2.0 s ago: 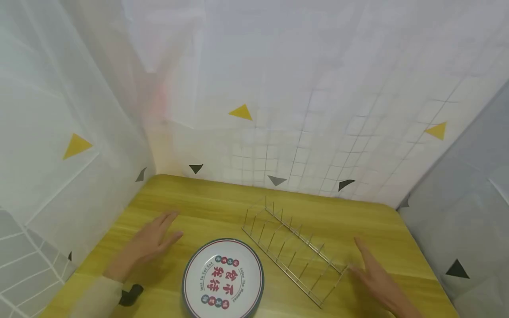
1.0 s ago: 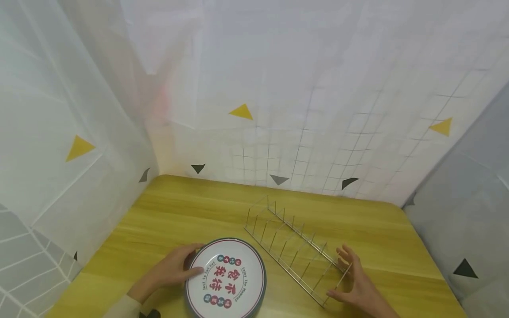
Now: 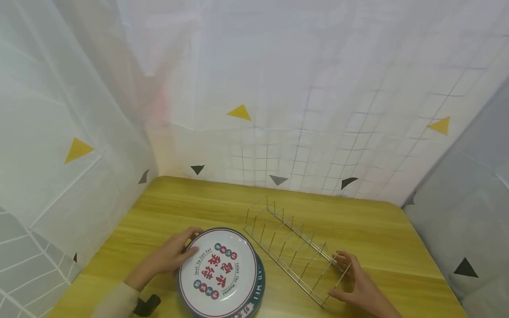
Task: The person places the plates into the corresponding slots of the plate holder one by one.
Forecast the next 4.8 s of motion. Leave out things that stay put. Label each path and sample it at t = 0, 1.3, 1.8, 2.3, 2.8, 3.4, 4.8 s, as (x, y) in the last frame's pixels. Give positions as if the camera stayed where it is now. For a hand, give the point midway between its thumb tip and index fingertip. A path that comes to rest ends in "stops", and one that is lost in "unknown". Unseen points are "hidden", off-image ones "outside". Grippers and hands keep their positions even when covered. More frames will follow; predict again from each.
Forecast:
white plate with red characters and colored dots: (218, 271) (245, 187) (267, 186) (270, 195) (272, 202) (271, 206) (270, 207)
left hand: (207, 240) (236, 169) (263, 169) (269, 179) (273, 185) (273, 188) (220, 229)

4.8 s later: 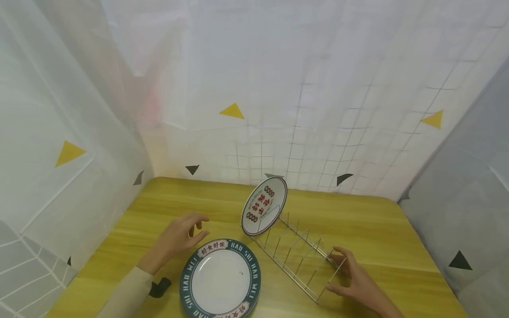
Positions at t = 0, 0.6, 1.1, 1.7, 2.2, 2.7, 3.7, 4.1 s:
plate with teal lettered rim: (220, 281) (220, 281) (221, 280) (219, 280) (213, 272) (213, 270) (221, 216) (246, 190)
left hand: (214, 229) (205, 253) (205, 257) (204, 254) (202, 237) (205, 239) (207, 193) (233, 170)

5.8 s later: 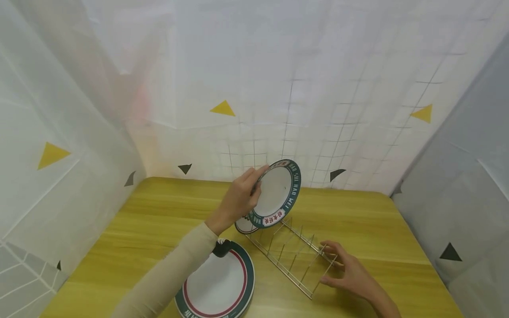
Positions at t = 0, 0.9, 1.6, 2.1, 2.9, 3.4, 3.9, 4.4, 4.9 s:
plate with teal lettered rim: (274, 193) (270, 204) (269, 206) (266, 211) stops
plate with teal rim and red ring: (215, 282) (215, 282) (215, 282) (215, 282) (215, 282) (215, 282) (213, 280) (208, 275) (206, 269)
left hand: (269, 175) (273, 187) (271, 188) (266, 184) (234, 210) (210, 245) (205, 256) (199, 245) (201, 236)

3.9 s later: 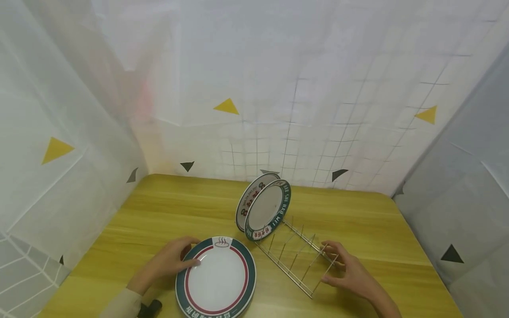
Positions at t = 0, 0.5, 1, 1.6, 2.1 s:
plate with teal rim and red ring: (216, 278) (211, 273) (209, 267) (203, 227) (226, 198)
left hand: (206, 254) (201, 242) (204, 234) (189, 203) (207, 177)

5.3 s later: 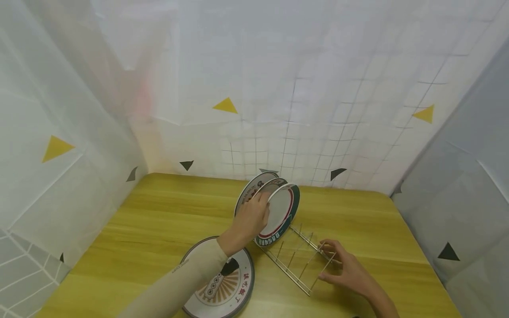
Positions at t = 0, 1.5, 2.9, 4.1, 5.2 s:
white plate with orange sunburst: (218, 281) (218, 281) (215, 277) (209, 263) (246, 193)
left hand: (274, 201) (230, 207) (201, 251) (201, 233) (233, 171)

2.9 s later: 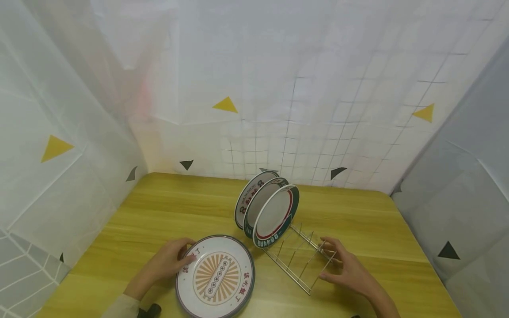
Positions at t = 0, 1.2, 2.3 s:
white plate with orange sunburst: (216, 276) (209, 263) (247, 192)
left hand: (201, 251) (201, 233) (233, 171)

